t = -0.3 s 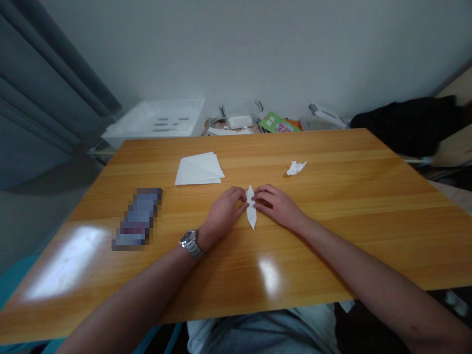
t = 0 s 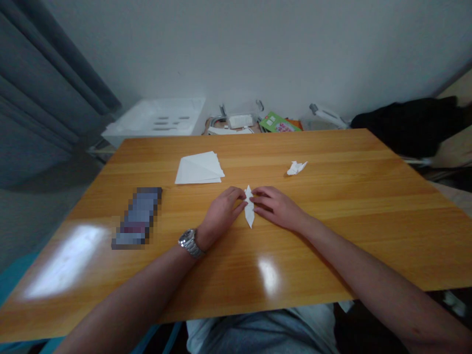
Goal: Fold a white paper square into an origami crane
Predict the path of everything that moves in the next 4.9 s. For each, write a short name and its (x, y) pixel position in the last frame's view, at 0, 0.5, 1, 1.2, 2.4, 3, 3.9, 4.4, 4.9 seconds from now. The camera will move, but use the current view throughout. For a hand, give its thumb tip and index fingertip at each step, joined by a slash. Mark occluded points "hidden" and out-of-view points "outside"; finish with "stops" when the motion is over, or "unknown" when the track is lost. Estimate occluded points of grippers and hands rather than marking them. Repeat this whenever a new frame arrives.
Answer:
partly folded white paper crane: (249, 206) (245, 206) (243, 200) (243, 199) (247, 196) stops
left hand: (246, 203)/(247, 200) (247, 204)/(249, 197) (243, 203)/(246, 199) (243, 203)/(245, 200) (245, 211)/(250, 200) (248, 217)/(251, 198) stops
right hand: (255, 209)/(249, 202) (255, 214)/(247, 203) (257, 208)/(249, 200) (257, 208)/(248, 201) (261, 203)/(251, 194) (257, 206)/(250, 191) (259, 203)/(256, 184) (262, 197)/(261, 180) (262, 201)/(254, 192)

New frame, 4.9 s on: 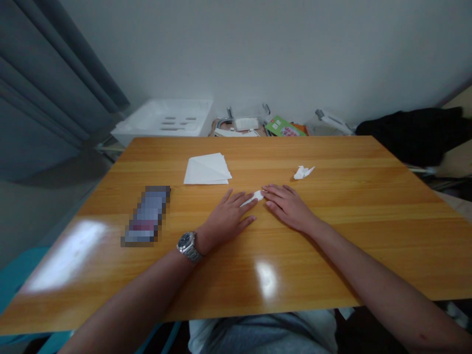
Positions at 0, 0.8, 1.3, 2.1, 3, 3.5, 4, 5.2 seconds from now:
partly folded white paper crane: (255, 198) (254, 206) (258, 205) (258, 209) (257, 209) (258, 207) (257, 207) (256, 200)
left hand: (255, 218)/(258, 202) (249, 210)/(251, 204) (252, 208)/(253, 205) (256, 215)/(260, 207) (253, 215)/(257, 203) (253, 214)/(257, 203) (255, 211)/(255, 208) (254, 207)/(254, 206)
right hand: (268, 204)/(260, 194) (264, 210)/(260, 209) (266, 206)/(262, 206) (266, 203)/(261, 202) (263, 210)/(258, 209) (264, 208)/(258, 207) (262, 212)/(257, 210) (261, 207)/(260, 207)

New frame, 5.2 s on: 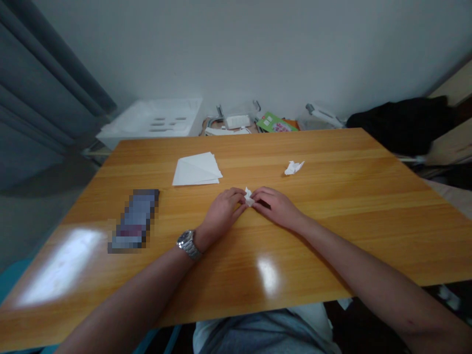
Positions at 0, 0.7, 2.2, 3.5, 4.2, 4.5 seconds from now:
left hand: (247, 205)/(247, 205) (246, 204)/(246, 202) (250, 207)/(247, 197) (245, 214)/(251, 206) stops

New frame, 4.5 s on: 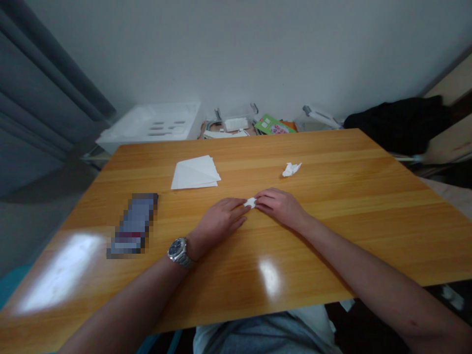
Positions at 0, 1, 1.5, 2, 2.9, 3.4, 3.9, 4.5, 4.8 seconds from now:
right hand: (256, 206)/(256, 205) (256, 215)/(250, 199) (263, 207)/(256, 194) (263, 208)/(256, 194) (258, 217)/(250, 196) (257, 218)/(250, 196) (258, 210)/(253, 205) (254, 210)/(253, 210) (254, 211)/(252, 209)

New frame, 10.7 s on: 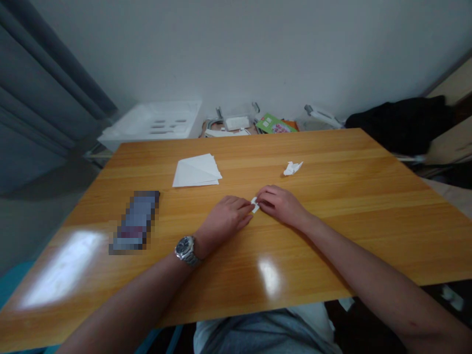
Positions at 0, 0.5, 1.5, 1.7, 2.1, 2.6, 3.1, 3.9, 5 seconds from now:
left hand: (252, 217)/(255, 209) (255, 224)/(259, 209) stops
right hand: (259, 203)/(256, 205) (264, 207)/(257, 204) (268, 206)/(258, 197) (268, 206)/(258, 197) (270, 214)/(258, 202) (267, 222)/(256, 202) (265, 209)/(256, 193) (264, 205)/(257, 195) (264, 203)/(258, 199)

